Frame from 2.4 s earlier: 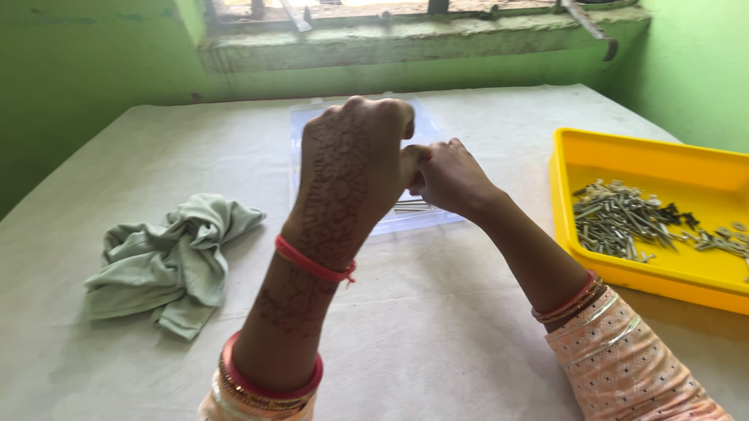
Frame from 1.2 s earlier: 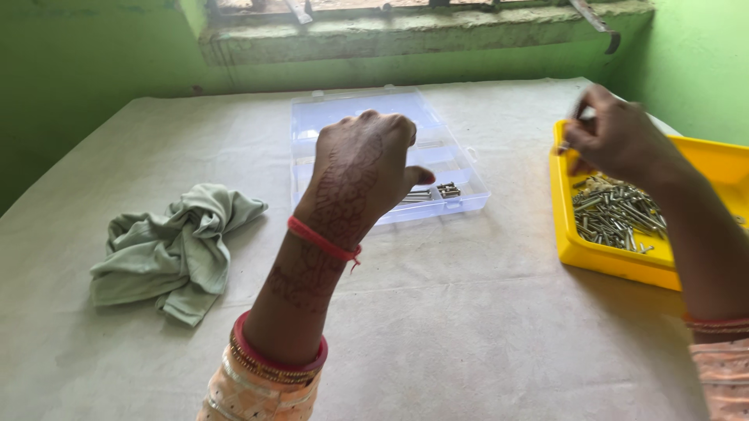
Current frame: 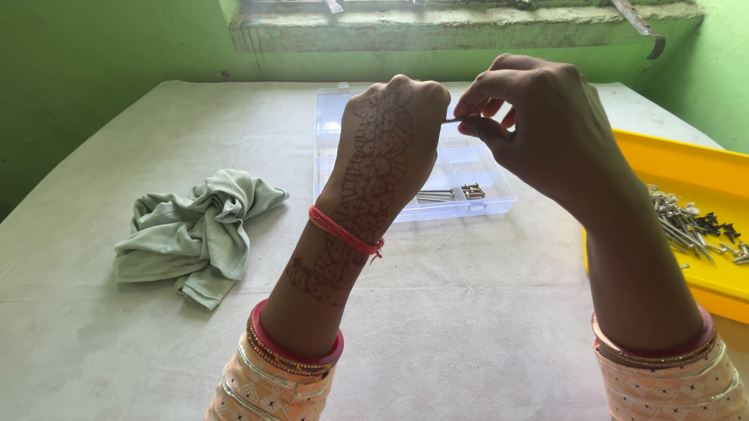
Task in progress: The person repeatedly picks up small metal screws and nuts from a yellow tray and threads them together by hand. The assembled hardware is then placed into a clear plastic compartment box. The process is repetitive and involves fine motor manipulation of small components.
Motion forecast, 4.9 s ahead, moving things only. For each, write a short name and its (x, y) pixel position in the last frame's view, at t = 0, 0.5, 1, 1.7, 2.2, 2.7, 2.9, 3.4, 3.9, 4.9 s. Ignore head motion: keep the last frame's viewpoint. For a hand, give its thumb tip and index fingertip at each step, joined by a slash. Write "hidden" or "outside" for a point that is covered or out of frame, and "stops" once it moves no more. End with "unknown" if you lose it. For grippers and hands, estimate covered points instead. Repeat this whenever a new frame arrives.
long silver screw: (453, 119) (447, 114) (453, 115) (457, 113) (457, 107) (456, 108) (455, 106) (466, 101) (455, 104) (455, 101)
left hand: (436, 98)/(430, 117) (438, 85)/(422, 103) (443, 104)/(426, 112) (443, 97)/(432, 99) (446, 94)/(433, 94) (440, 87)/(433, 91) (439, 89)/(432, 93) (438, 87)/(430, 89) (442, 81)/(435, 86) (438, 85)/(430, 92)
right hand: (459, 119)/(458, 113) (457, 119)/(455, 112) (462, 118)/(462, 109) (460, 114)/(459, 103) (467, 104)/(461, 96) (460, 108)/(457, 96) (459, 102)/(456, 93) (461, 106)/(458, 95) (459, 102)/(454, 92) (462, 98)/(460, 95)

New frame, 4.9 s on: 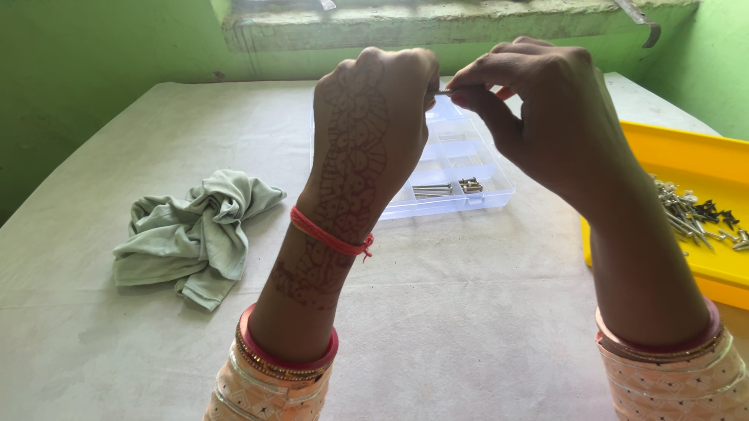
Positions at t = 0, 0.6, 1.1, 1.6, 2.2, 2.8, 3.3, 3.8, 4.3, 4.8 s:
right hand: (453, 88)/(452, 86) (455, 96)/(449, 84) (452, 87)/(452, 79) (456, 93)/(453, 82) (456, 90)/(457, 84) (449, 91)/(454, 79) (451, 95)/(450, 83) (455, 94)/(454, 86) (451, 89)/(455, 83) (468, 93)/(465, 86)

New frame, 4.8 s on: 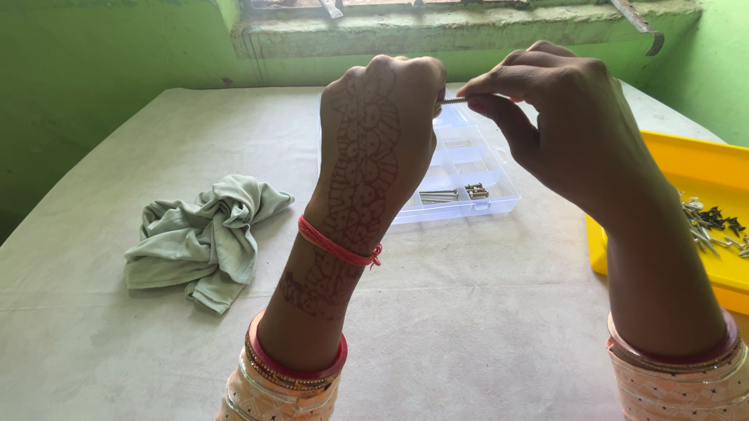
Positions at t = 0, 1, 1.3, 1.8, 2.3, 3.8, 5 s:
left hand: (426, 87)/(424, 92) (430, 76)/(428, 86) (432, 77)/(430, 85) (438, 79)/(433, 93) (434, 84)/(432, 91) (440, 80)/(434, 84) (440, 75)/(434, 101)

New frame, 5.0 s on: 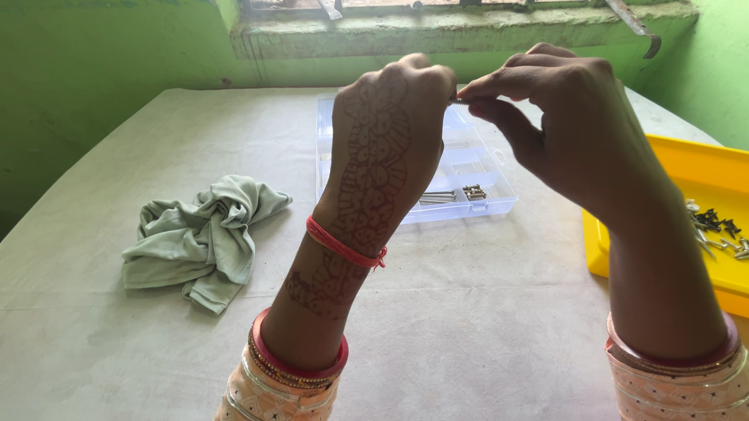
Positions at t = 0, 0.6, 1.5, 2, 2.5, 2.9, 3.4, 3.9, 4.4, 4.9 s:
long silver screw: (460, 101) (455, 122) hidden hidden hidden hidden hidden hidden hidden hidden
long silver screw: hidden hidden hidden hidden hidden hidden hidden hidden (536, 78) (485, 81)
left hand: (440, 77)/(433, 103) (438, 87)/(431, 100) (466, 94)/(434, 93) (472, 101)/(435, 100) (463, 119)/(437, 109) (473, 133)/(436, 115) (472, 138)/(438, 117) (476, 140)/(443, 119) (478, 128)/(454, 80) (450, 90)/(455, 99)
right hand: (470, 108)/(468, 96) (460, 125)/(458, 117) (461, 195)/(443, 207) (449, 197)/(447, 202) (449, 172)/(445, 169) (642, 185)/(644, 175) (669, 228)/(668, 221) (697, 230)/(698, 226) (528, 108)/(523, 102) (471, 106)/(467, 95)

